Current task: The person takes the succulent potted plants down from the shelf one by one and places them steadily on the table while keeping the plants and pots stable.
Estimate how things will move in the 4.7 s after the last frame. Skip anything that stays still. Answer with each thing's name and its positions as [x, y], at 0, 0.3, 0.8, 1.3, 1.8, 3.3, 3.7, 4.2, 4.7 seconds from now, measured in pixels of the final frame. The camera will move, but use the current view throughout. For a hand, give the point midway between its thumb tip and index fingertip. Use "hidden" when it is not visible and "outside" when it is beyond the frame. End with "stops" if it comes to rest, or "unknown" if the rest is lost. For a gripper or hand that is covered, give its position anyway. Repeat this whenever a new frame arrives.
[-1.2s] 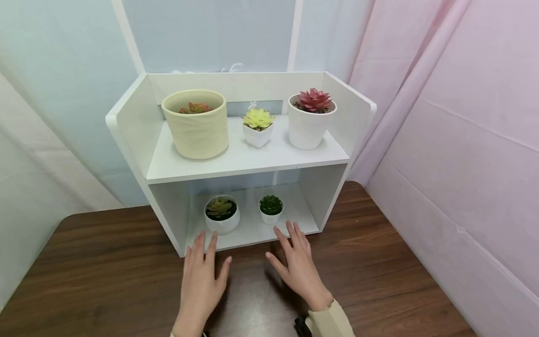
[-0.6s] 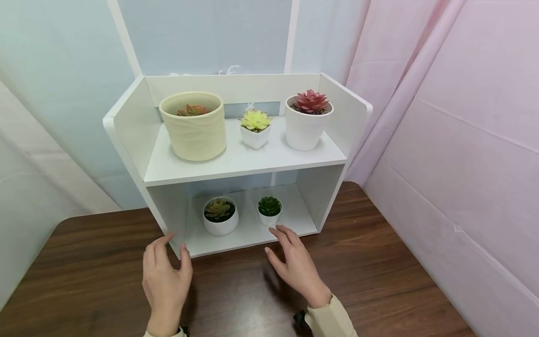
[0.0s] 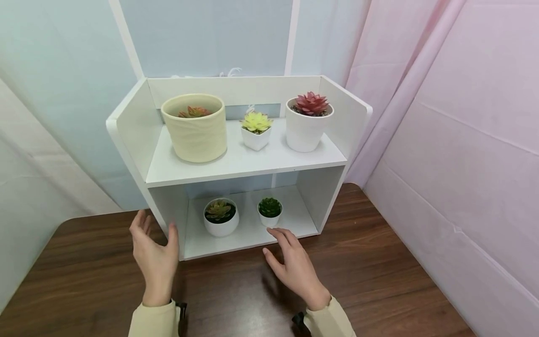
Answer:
left hand: [157, 219] [161, 210] [167, 212] stops
right hand: [268, 242] [269, 241] [265, 237] [261, 236] [253, 220] [238, 179] [234, 169] [229, 155] [224, 148]

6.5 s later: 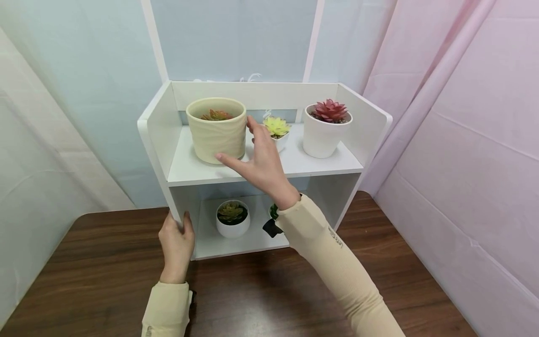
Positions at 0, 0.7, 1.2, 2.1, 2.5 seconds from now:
right hand: [234, 134] [227, 128] [222, 124] stops

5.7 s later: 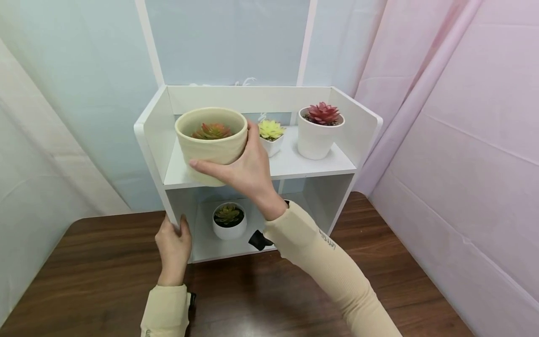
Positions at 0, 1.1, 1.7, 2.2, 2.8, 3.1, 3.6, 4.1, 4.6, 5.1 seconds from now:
large cream pot with red-green succulent: [211, 145] [206, 170] [208, 186] [213, 200] [218, 216] [221, 220] [228, 225] [229, 233] [227, 244] [225, 254]
right hand: [216, 139] [210, 166] [213, 184] [219, 199] [225, 215] [225, 221] [233, 226] [234, 234] [231, 246] [229, 255]

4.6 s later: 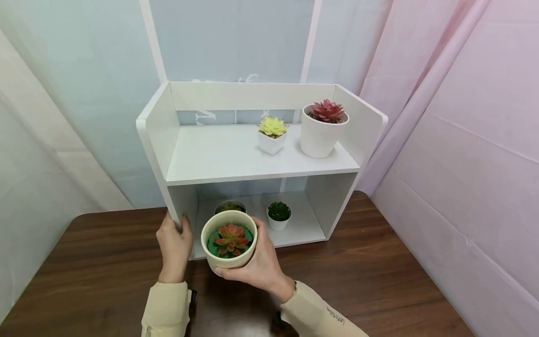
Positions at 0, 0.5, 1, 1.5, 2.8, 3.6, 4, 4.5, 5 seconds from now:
large cream pot with red-green succulent: [229, 242] [227, 251] [224, 256] [223, 259] [225, 262] stops
right hand: [233, 244] [230, 253] [228, 258] [227, 260] [230, 262] unknown

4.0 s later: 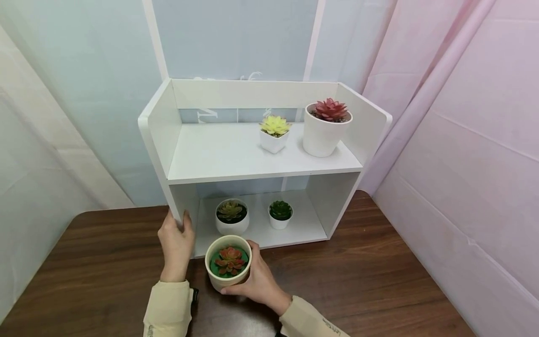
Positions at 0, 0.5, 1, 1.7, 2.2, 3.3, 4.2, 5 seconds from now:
right hand: [233, 266] [234, 264] [240, 260] [245, 253] [246, 250] [246, 237] [261, 214] [275, 190]

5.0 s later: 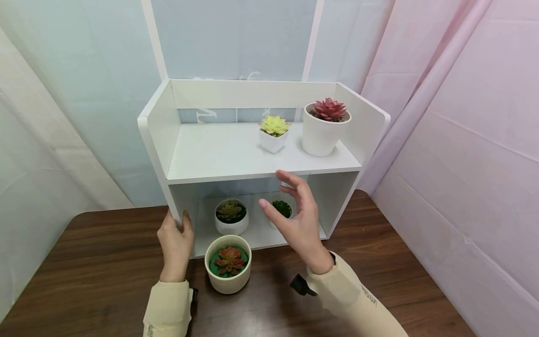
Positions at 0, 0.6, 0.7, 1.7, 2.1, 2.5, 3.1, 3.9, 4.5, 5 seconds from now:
right hand: [274, 189] [279, 172] [279, 171] [285, 156] [289, 150] [292, 145] [290, 142] [284, 138] [281, 136] [281, 135]

